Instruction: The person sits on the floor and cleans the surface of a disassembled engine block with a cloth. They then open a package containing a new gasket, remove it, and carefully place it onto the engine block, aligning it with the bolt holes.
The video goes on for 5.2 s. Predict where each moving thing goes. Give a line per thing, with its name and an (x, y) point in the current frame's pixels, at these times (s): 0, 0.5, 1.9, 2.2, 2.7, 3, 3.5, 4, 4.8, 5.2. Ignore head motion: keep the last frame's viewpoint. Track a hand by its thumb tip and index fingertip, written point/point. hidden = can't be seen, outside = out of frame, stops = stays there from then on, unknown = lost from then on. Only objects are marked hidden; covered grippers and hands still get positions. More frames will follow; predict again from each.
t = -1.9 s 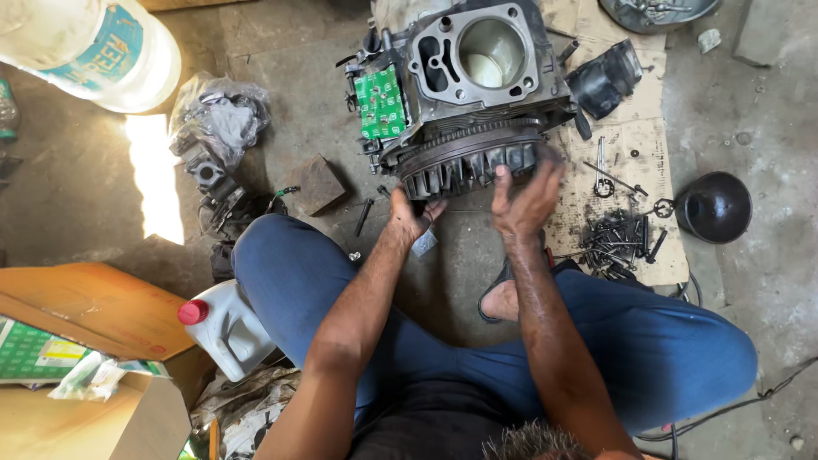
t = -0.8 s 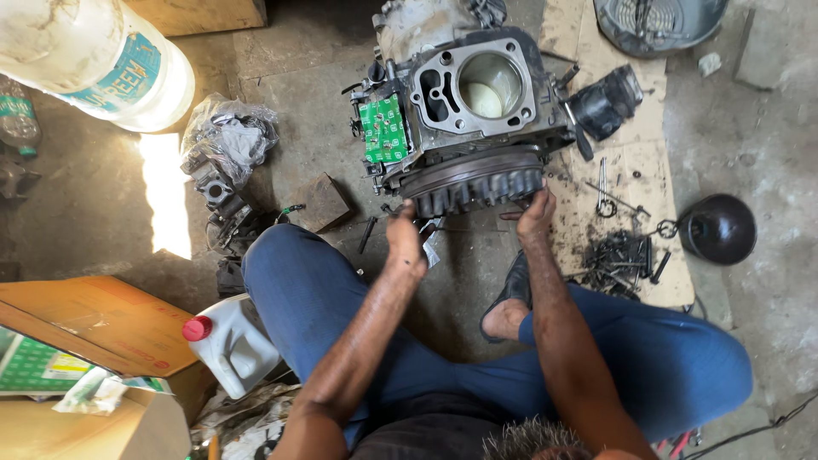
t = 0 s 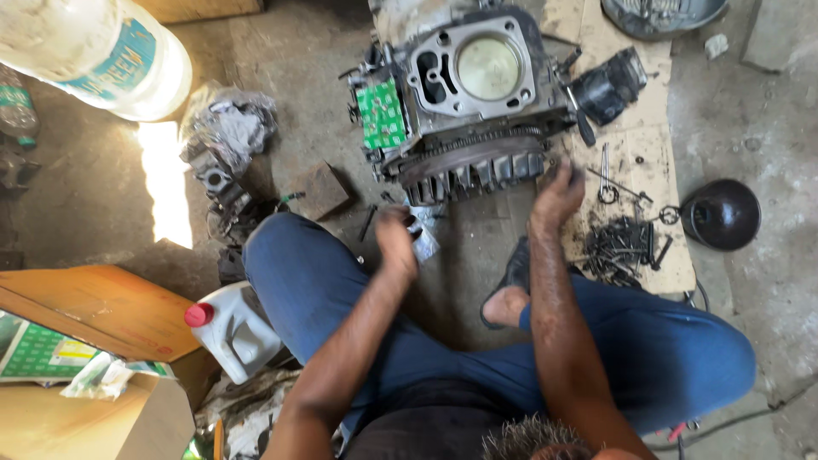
finned engine flywheel: (473, 167) (467, 168) (466, 163) (456, 165) (459, 168) (467, 176) (484, 179) (485, 175) (484, 172) (492, 171)
left hand: (397, 208)/(404, 205) (401, 185)/(421, 175) (414, 187)/(418, 179) (391, 187)/(419, 182) (400, 195)/(408, 194) (416, 201)/(430, 198) (418, 207)/(430, 202) (417, 204)/(428, 200) (416, 199)/(426, 195) (421, 198)/(424, 195)
right hand: (568, 159)/(562, 156) (494, 157)/(544, 139) (506, 153)/(553, 143) (468, 174)/(534, 148) (487, 123)/(559, 51) (473, 117)/(549, 64) (491, 113)/(526, 36) (506, 127)/(493, 49) (538, 143)/(537, 70) (524, 131)/(539, 102)

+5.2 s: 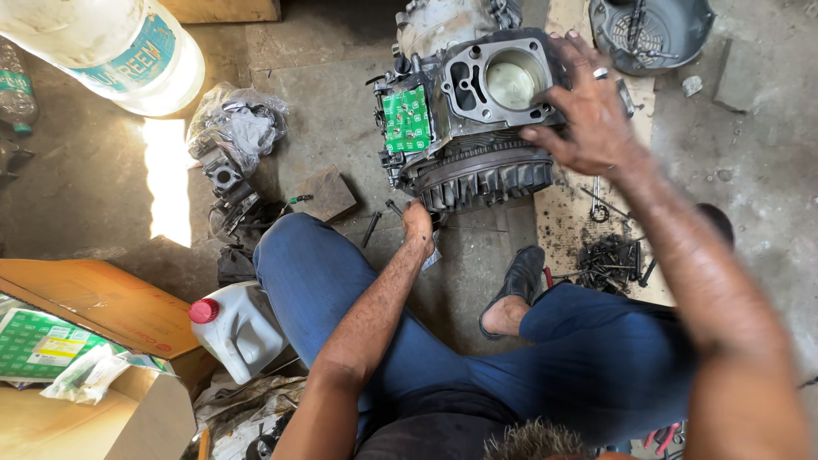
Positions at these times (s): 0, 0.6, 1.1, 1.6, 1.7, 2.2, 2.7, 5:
finned engine flywheel: (483, 178) (482, 174) (480, 173) (465, 173) (465, 173) (468, 168) (461, 166) (476, 221)
left hand: (416, 201)/(416, 199) (417, 199)/(417, 199) (415, 198)/(418, 197) (408, 195)/(418, 192) (408, 194)/(418, 192) (407, 189)/(418, 187) (405, 189)/(415, 189) (318, 213)/(323, 188)
right hand: (525, 129)/(537, 105) (505, 76)/(499, 46) (500, 99)/(495, 77) (487, 125)/(505, 103) (503, 118)/(524, 82) (536, 116)/(547, 68) (534, 136)/(545, 63) (632, 352)/(632, 346)

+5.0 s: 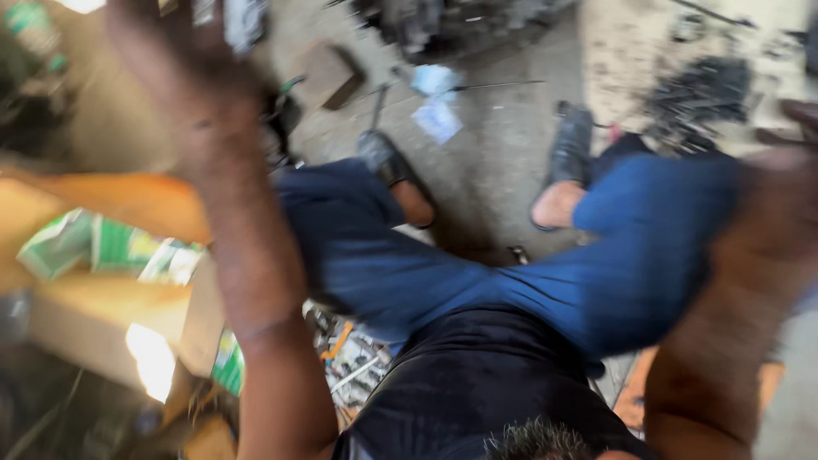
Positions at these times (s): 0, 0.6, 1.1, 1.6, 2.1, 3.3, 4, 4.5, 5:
dark cloth rag: (622, 151) (622, 151) (629, 179) outside (541, 130) (454, 134) (492, 142) (494, 169) (442, 140)
left hand: (165, 4)/outside (574, 173)/(572, 162) (440, 138)/(441, 130) (270, 12)/outside (492, 32)/outside (424, 30)/(456, 49) (471, 80)/(473, 100) (482, 102)/(471, 134) (366, 49)/(403, 74)
right hand: (704, 149)/(705, 141) (624, 242)/(642, 235) (599, 183)/(603, 173) outside (617, 54)/(612, 24) (447, 185)/(458, 96) (473, 174)/(485, 87) (470, 173)/(460, 95) (460, 176)/(448, 126)

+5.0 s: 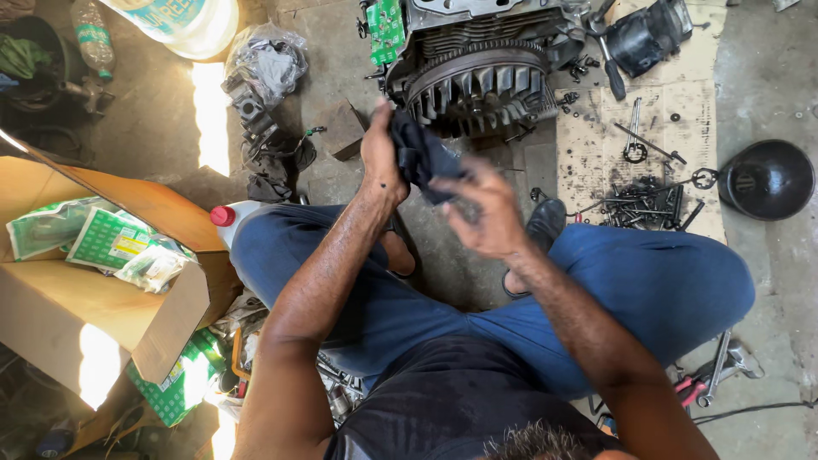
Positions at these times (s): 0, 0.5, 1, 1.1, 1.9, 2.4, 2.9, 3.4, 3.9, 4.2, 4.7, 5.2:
dark cloth rag: (422, 156) (500, 160) (410, 199) (427, 188) outside (447, 136) (475, 250) (484, 262) (468, 259) stops
left hand: (384, 98)/(409, 124) (482, 154)/(515, 158) (414, 125)/(440, 137) (420, 122)/(448, 135) (373, 86)/(392, 85) (367, 83)/(385, 82) (60, 231)/(70, 205) (125, 318)/(135, 309) (405, 112)/(403, 111) (428, 102)/(426, 105) (429, 114)/(423, 127) (432, 120)/(429, 127)
right hand: (437, 214)/(435, 168) (529, 119)/(509, 137) (405, 223)/(425, 210) (427, 198)/(448, 195) (526, 32)/(517, 4) (464, 100)/(453, 84) (461, 221)/(476, 213) (464, 221)/(474, 213) (549, 74)/(571, 77) (541, 62)/(538, 74) (539, 68)/(531, 69) (525, 72)/(545, 65)

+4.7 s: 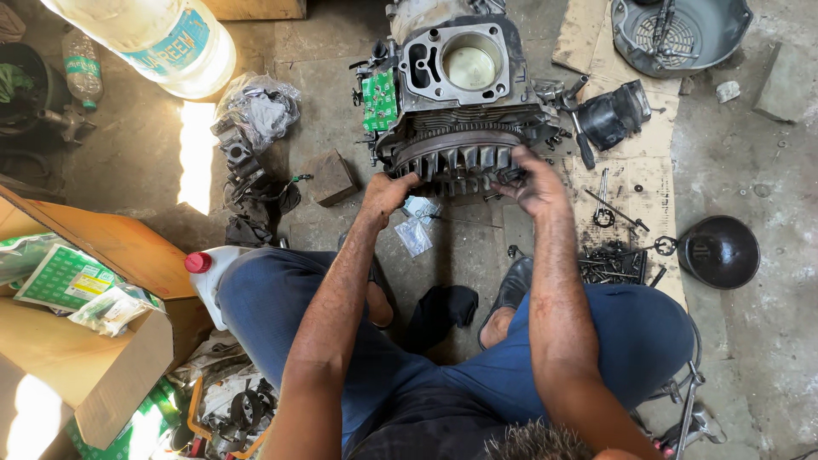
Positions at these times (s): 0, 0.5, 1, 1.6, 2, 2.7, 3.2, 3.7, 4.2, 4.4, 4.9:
finned engine flywheel: (458, 160) (462, 160) (459, 161) (461, 160) (462, 167) (464, 163) (480, 151) (460, 166) stops
left hand: (415, 179)/(409, 189) (418, 185)/(414, 189) (410, 179)/(414, 177) (416, 187)/(420, 183) (433, 185)/(418, 170) (443, 177)/(390, 165) (443, 188)/(398, 163) (278, 330)/(254, 321) (167, 332)/(158, 328) (182, 313)/(167, 324) (175, 307)/(174, 316)
right hand: (518, 151)/(510, 149) (506, 153)/(523, 146) (497, 156)/(537, 143) (486, 175)/(534, 149) (501, 184)/(505, 157) (502, 181)/(500, 165) (507, 171)/(521, 146) (507, 200)/(516, 179) (498, 248)/(502, 229) (490, 258)/(499, 235) (483, 271)/(489, 248)

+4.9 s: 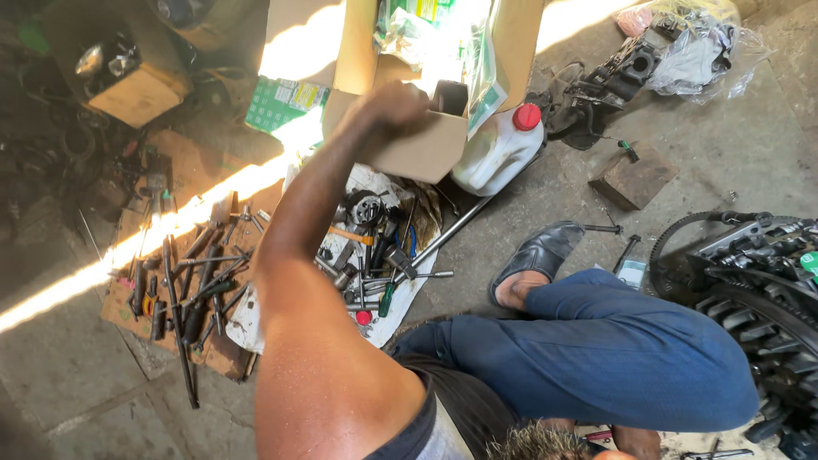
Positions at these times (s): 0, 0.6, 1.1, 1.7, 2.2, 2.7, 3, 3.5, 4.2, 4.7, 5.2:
green gasket packet with yellow label: (441, 26) (452, 2) (658, 158) outside hidden outside hidden outside outside outside outside
left hand: (431, 100)/(415, 100) outside (505, 117)/(548, 62) outside outside outside outside outside outside outside (815, 450)/(815, 423)
right hand: (608, 389)/(632, 381) (622, 410)/(652, 401) (743, 423)/(788, 419) outside outside outside outside outside outside outside outside

